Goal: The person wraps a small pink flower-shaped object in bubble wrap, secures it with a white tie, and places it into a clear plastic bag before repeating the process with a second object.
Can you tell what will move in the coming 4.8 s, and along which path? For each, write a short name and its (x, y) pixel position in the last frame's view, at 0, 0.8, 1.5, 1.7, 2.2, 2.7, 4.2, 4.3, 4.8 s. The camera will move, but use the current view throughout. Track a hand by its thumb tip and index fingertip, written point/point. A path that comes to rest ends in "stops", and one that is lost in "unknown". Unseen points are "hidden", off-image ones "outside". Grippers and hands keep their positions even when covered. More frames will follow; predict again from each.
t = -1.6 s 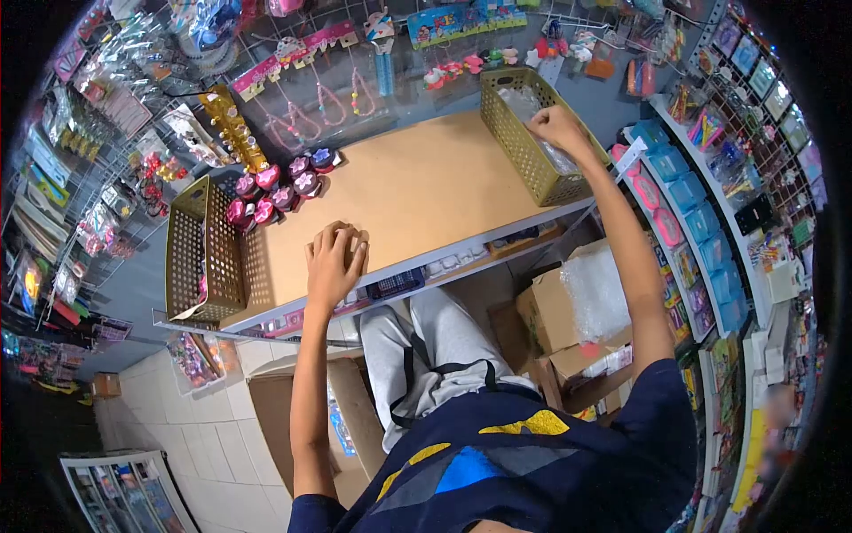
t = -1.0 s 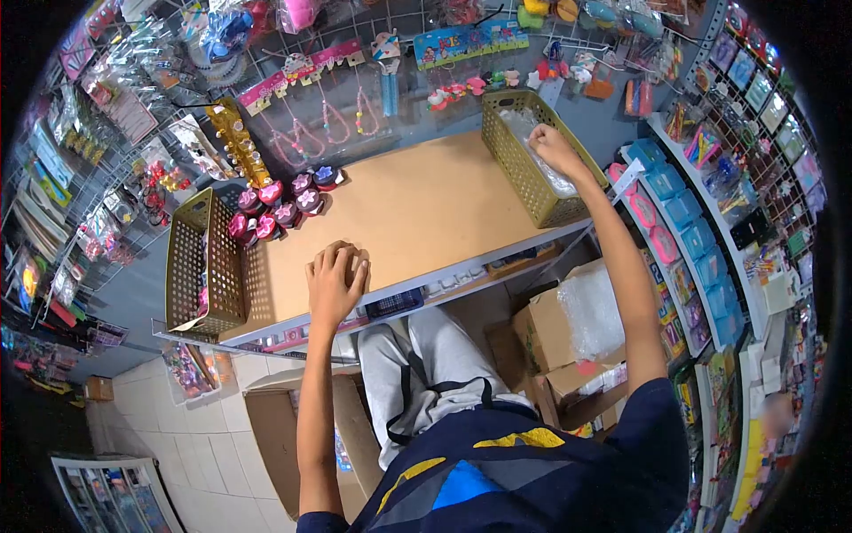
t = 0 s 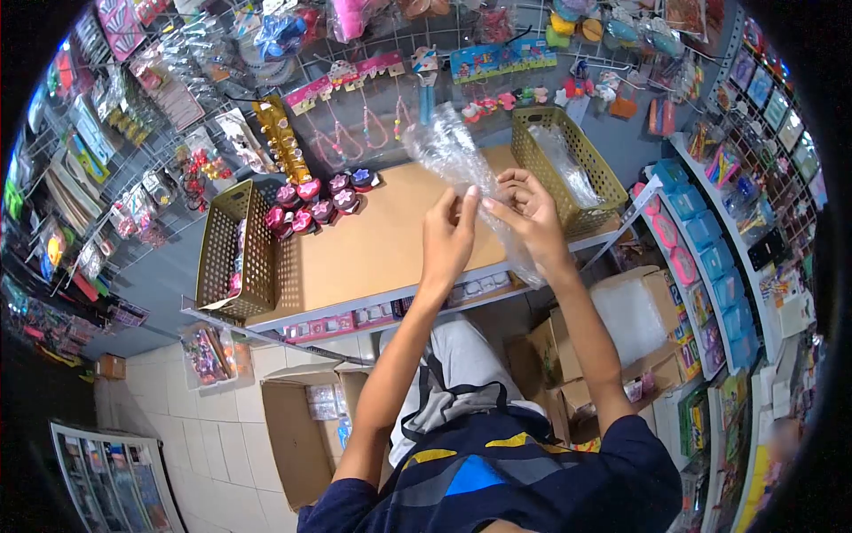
long clear plastic bag: (473, 180) (434, 243) (428, 301) (429, 311) (423, 313) (413, 299) (408, 262) (400, 263) (379, 256)
spare clear plastic bags: (459, 160) (547, 144) (568, 167) stops
left hand: (477, 193)/(474, 190) (442, 249)/(439, 243) (399, 265)/(408, 263) (405, 265)/(407, 257) (392, 261)/(395, 258) (364, 263)/(354, 259) (392, 272)/(401, 272) (386, 271)/(396, 272) (372, 261)/(381, 268)
right hand: (488, 205)/(499, 179) (526, 148)/(542, 121) (432, 265)/(422, 259) (435, 269)/(436, 261) (429, 267)/(425, 249) (419, 282)/(420, 269) (412, 313)/(412, 298) (411, 313)/(413, 295) (413, 298)/(410, 290)

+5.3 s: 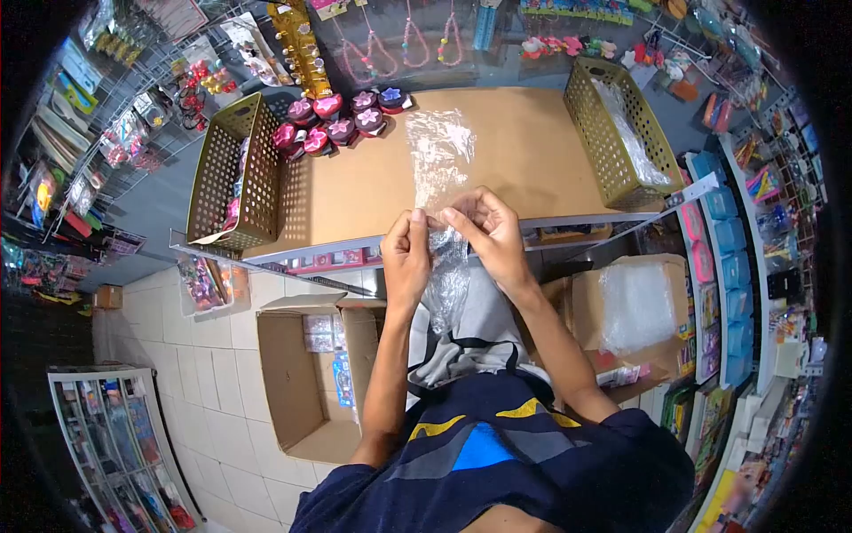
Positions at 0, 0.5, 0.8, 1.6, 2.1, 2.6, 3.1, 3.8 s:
long clear plastic bag: (442, 200) (456, 229) (459, 253) (380, 190) (402, 197) (443, 335) (336, 305) (369, 281)
round maroon case with pink flower: (370, 121) (370, 121) (370, 121) (370, 121) (370, 121) (370, 121) (370, 122) (407, 120)
left hand: (427, 214)/(433, 220) (441, 222)/(415, 231) (435, 202)/(436, 209) (393, 217)/(388, 212) (421, 279)/(386, 245) (401, 315)/(394, 306) (325, 313)/(325, 312) (363, 289)/(361, 286)
right hand: (449, 216)/(452, 208) (471, 217)/(477, 185) (460, 217)/(453, 206) (433, 245)/(436, 251) (459, 237)/(465, 215) (493, 348)/(462, 316) (370, 124)/(384, 121) (402, 137)/(406, 119)

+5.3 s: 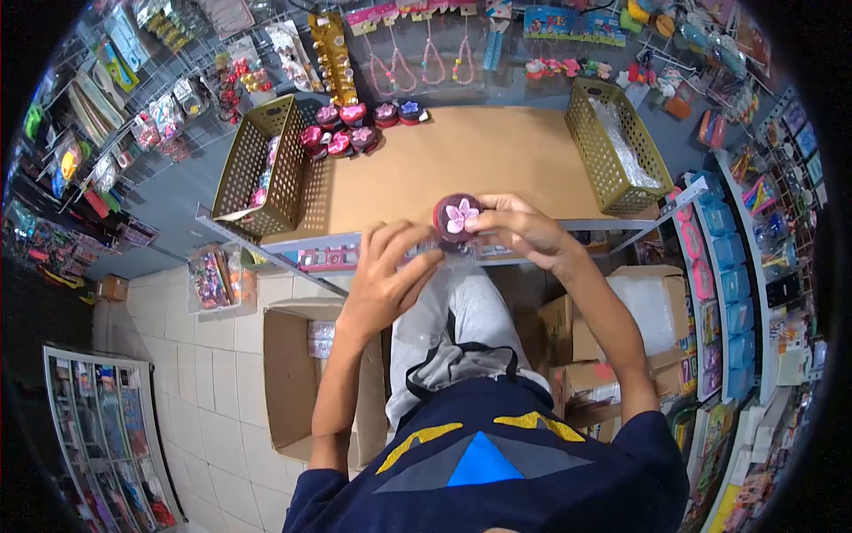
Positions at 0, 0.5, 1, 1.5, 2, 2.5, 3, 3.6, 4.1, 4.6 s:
long clear plastic bag: (446, 273) (449, 315) (468, 283) (479, 289) (480, 265) (473, 253) (467, 242) (450, 206) (478, 199) (491, 221)
round maroon case with pink flower: (458, 217) (470, 245) (471, 222) (472, 226) (478, 230) (474, 256) (466, 288) (461, 267) (469, 269) (459, 287)
left hand: (436, 268)/(437, 253) (452, 260)/(436, 233) (462, 255)/(464, 241) (464, 240)/(464, 226) (468, 223)/(471, 208) (468, 210)/(472, 207) (462, 189)/(467, 183) (442, 214)/(444, 211) (451, 238)/(455, 256) (452, 246)/(453, 259)
right hand: (470, 222)/(450, 216) (478, 260)/(463, 220) (478, 239)/(466, 196) (475, 251)/(469, 207) (465, 297)/(457, 255) (451, 297)/(441, 283) (450, 309)/(444, 286) (463, 270)/(457, 261) (478, 253)/(480, 252) (514, 226)/(515, 218)

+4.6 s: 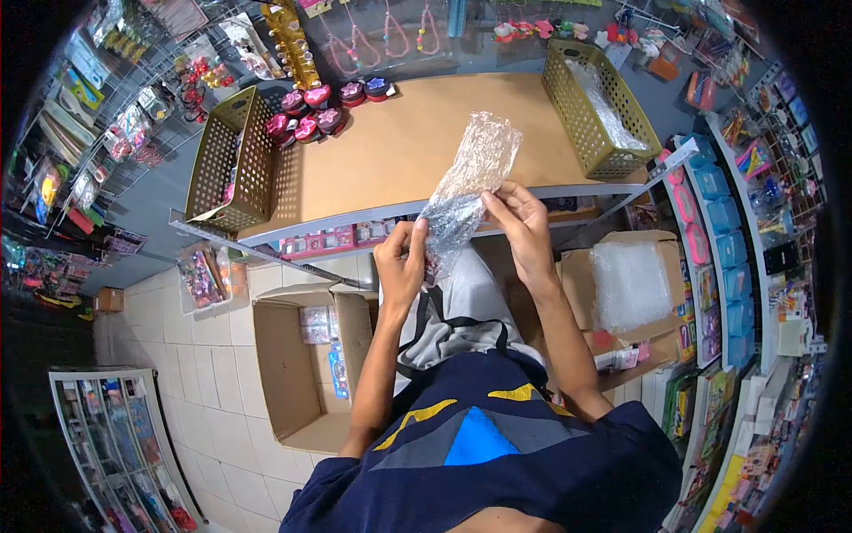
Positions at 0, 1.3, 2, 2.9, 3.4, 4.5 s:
long clear plastic bag: (462, 193) (461, 245) (453, 255) (458, 232) (457, 215) (432, 251)
round maroon case with pink flower: (431, 266) (399, 284) (395, 274) (392, 260) (398, 271) (412, 252)
left hand: (422, 223)/(426, 237) (412, 242)/(402, 265) (407, 238)/(396, 246) (400, 229)/(394, 238) (410, 287)/(415, 250) (431, 271)/(422, 245)
right hand: (486, 198)/(487, 188) (524, 258)/(495, 254) (521, 275)/(475, 260) (526, 240)/(519, 242) (536, 175)/(550, 175) (453, 257)/(445, 233)

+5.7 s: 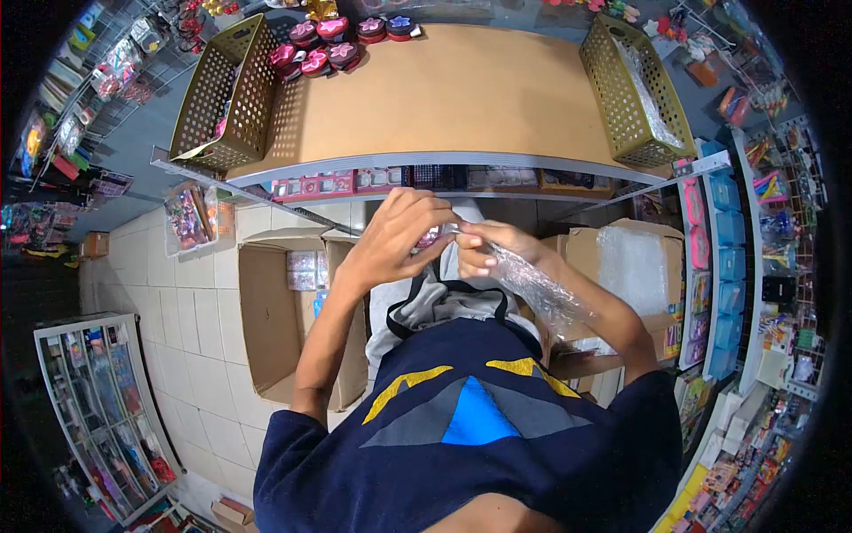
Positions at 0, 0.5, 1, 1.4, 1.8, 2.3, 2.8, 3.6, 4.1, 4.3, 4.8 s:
long clear plastic bag: (513, 270) (502, 215) (482, 223) (481, 218) (446, 193) (457, 251) (514, 278) (515, 195) (521, 225) (517, 243) (514, 238)
round maroon case with pink flower: (427, 237) (405, 220) (379, 219) (376, 224) (360, 230) (411, 250) (437, 269) (448, 255) (434, 256) (428, 263) (440, 251)
left hand: (445, 238)/(453, 218) (429, 211)/(426, 203) (404, 212)/(399, 209) (400, 220)/(394, 217) (379, 221)/(380, 228) (430, 249)/(427, 249) (453, 283)/(449, 260) (468, 264)/(459, 253) (450, 265)/(439, 251) (439, 278)/(434, 253) (452, 267)/(457, 236)
right hand: (463, 218)/(479, 247) (506, 222)/(477, 247) (550, 236)/(555, 226) (549, 212)/(551, 233) (625, 173)/(628, 173) (467, 259)/(458, 246) (544, 299)/(474, 254) (509, 198)/(555, 159) (514, 238)/(508, 223) (533, 247)/(526, 233) (547, 244)/(555, 234)

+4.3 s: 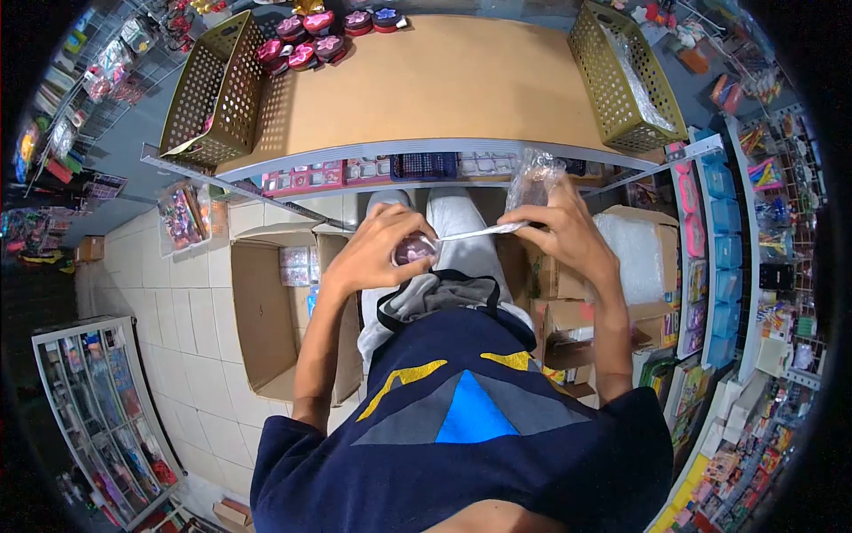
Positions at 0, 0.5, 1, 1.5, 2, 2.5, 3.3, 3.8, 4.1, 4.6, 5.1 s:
long clear plastic bag: (506, 227) (502, 222) (509, 243) (494, 201) (500, 196) (494, 198) (475, 216) (486, 215) (480, 216) (491, 217) (483, 222)
round maroon case with pink flower: (415, 249) (427, 237) (418, 234) (418, 237) (411, 231) (410, 232) (398, 232) (404, 234) (404, 243) (419, 245) (410, 249)
left hand: (427, 265)/(422, 239) (440, 253)/(444, 222) (429, 245)/(418, 221) (435, 244)/(430, 216) (429, 237)/(417, 216) (426, 240)/(414, 218) (411, 243)/(407, 221) (422, 237)/(412, 219) (419, 253)/(424, 231) (432, 248)/(425, 233) (424, 253)/(415, 240)
right hand: (522, 231)/(515, 217) (536, 226)/(544, 216) (530, 254)/(502, 245) (510, 222)/(496, 207) (512, 177)/(515, 152) (523, 176)/(511, 171) (498, 207)/(507, 200) (515, 201)/(497, 208) (541, 240)/(502, 200) (508, 202)/(520, 194) (508, 205)/(497, 208)

